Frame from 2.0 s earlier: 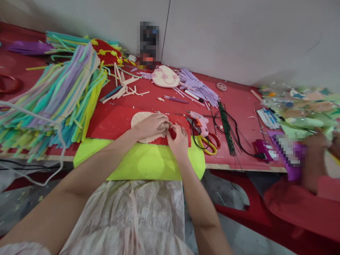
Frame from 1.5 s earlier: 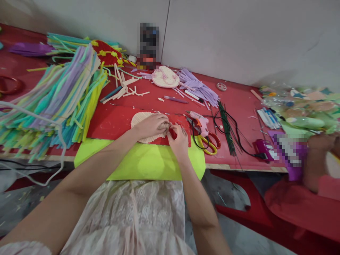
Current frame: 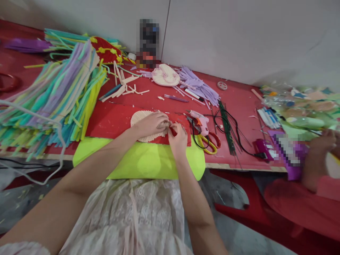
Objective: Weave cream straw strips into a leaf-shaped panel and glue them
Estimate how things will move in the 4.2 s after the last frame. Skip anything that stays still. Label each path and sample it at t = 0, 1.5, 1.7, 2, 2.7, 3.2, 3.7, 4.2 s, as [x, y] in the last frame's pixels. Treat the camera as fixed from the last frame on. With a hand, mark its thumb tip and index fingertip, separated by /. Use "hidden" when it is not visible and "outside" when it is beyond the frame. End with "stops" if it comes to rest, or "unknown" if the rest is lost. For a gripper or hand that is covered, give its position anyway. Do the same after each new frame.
cream woven leaf-shaped panel: [147, 125] [147, 125] [147, 126] [147, 126] [151, 126] [151, 128] [151, 130] [153, 95]
left hand: [168, 128]/[170, 123] [167, 128]/[170, 124] [167, 128]/[170, 124] [167, 127]/[170, 123] [142, 104]/[141, 108] [146, 118]/[144, 113] [147, 120]/[145, 116] [137, 94]/[133, 94]

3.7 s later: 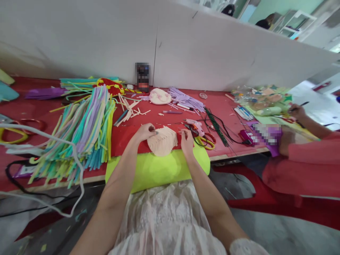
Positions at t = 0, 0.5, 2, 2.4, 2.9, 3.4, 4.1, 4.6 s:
cream woven leaf-shaped panel: [162, 141] [161, 115] [157, 131] [158, 130] [161, 133] stops
left hand: [157, 133]/[155, 130] [150, 116]/[145, 116] [148, 132]/[142, 122] [144, 131]/[146, 126] [150, 137]/[152, 135] [161, 160]/[162, 147] stops
right hand: [184, 132]/[182, 131] [188, 129]/[177, 133] [169, 127]/[171, 118] [169, 127]/[170, 120] [174, 129]/[173, 124] [171, 155]/[168, 145] stops

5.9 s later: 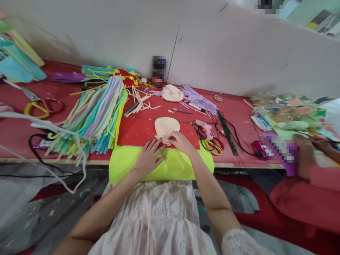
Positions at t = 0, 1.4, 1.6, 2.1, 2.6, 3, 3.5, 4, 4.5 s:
left hand: [163, 157]/[165, 146] [163, 157]/[165, 145] [163, 157]/[165, 145] [163, 157]/[165, 145] [163, 156]/[166, 145] [164, 157]/[166, 144] [163, 157]/[165, 144] [163, 155]/[165, 142] [157, 123]/[157, 117]
right hand: [167, 140]/[167, 140] [171, 145]/[163, 142] [171, 146]/[164, 142] [172, 145]/[166, 142] [181, 127]/[180, 127] [198, 119]/[197, 119] [198, 107]/[196, 105] [187, 116]/[187, 114] [181, 124]/[180, 124]

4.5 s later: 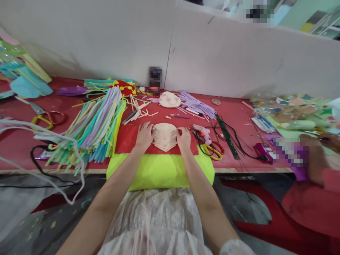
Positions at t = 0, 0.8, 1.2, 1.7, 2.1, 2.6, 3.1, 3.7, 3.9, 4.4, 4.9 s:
cream woven leaf-shaped panel: [165, 136] [164, 137] [164, 137] [164, 137] [164, 137] [164, 137] [164, 137] [164, 137] [163, 137] [166, 130] [161, 126]
left hand: [154, 129]/[154, 124] [162, 137]/[163, 136] [161, 136]/[165, 134] [159, 134]/[162, 132] [162, 136]/[165, 135] [162, 136]/[163, 137] [153, 128]/[155, 128] [150, 129]/[150, 125] [153, 129]/[153, 127] [159, 133]/[158, 130] [155, 130]/[154, 125]
right hand: [178, 129]/[177, 129] [166, 135]/[167, 135] [165, 135]/[167, 135] [165, 135]/[167, 136] [165, 135]/[167, 137] [165, 135]/[167, 138] [173, 129]/[171, 132] [174, 130]/[173, 125] [175, 129]/[176, 123] [180, 125]/[182, 119] [172, 129]/[172, 128]

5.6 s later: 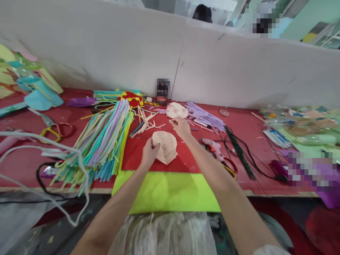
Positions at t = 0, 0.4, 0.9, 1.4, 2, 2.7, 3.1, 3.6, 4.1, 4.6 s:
cream woven leaf-shaped panel: [165, 147] [165, 148] [167, 151] [166, 149] [165, 150] [165, 149] [167, 149] [171, 159] [167, 162] [187, 169]
red fan with yellow flowers and handle: [132, 100] [132, 100] [129, 92] [172, 56] [176, 120] [192, 140] [207, 144] [196, 153] [177, 151] [174, 155]
left hand: [160, 144]/[157, 137] [159, 142]/[156, 137] [158, 142]/[157, 138] [158, 143]/[156, 137] [155, 146]/[152, 140] [152, 146]/[151, 138] [162, 140]/[162, 134] [169, 143]/[169, 142] [167, 139]/[167, 137] [166, 145]/[167, 141]
right hand: [171, 121]/[171, 122] [151, 103]/[151, 103] [147, 95]/[145, 96] [169, 86]/[171, 90] [180, 139]/[182, 144] [188, 162]/[187, 165] [206, 168]/[205, 173] [204, 184]/[205, 190] [180, 173]/[180, 175] [178, 177]/[178, 176]

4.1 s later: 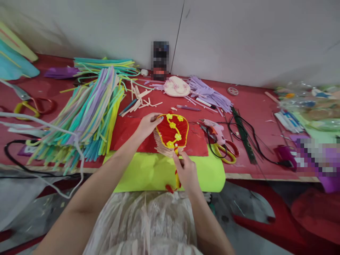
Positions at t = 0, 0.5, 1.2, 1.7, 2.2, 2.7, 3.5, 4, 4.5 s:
cream woven leaf-shaped panel: [161, 144] [184, 150] stops
left hand: [161, 118]/[162, 117] [160, 125]/[162, 120] [157, 119]/[159, 116] [155, 118]/[157, 116] [156, 122]/[157, 122] stops
right hand: [174, 156]/[174, 157] [172, 160]/[173, 158] [190, 121]/[191, 118] [196, 112]/[194, 115] [185, 121]/[185, 125] [182, 123]/[184, 125] [184, 120]/[186, 127] [182, 121]/[184, 128] [182, 120]/[183, 128]

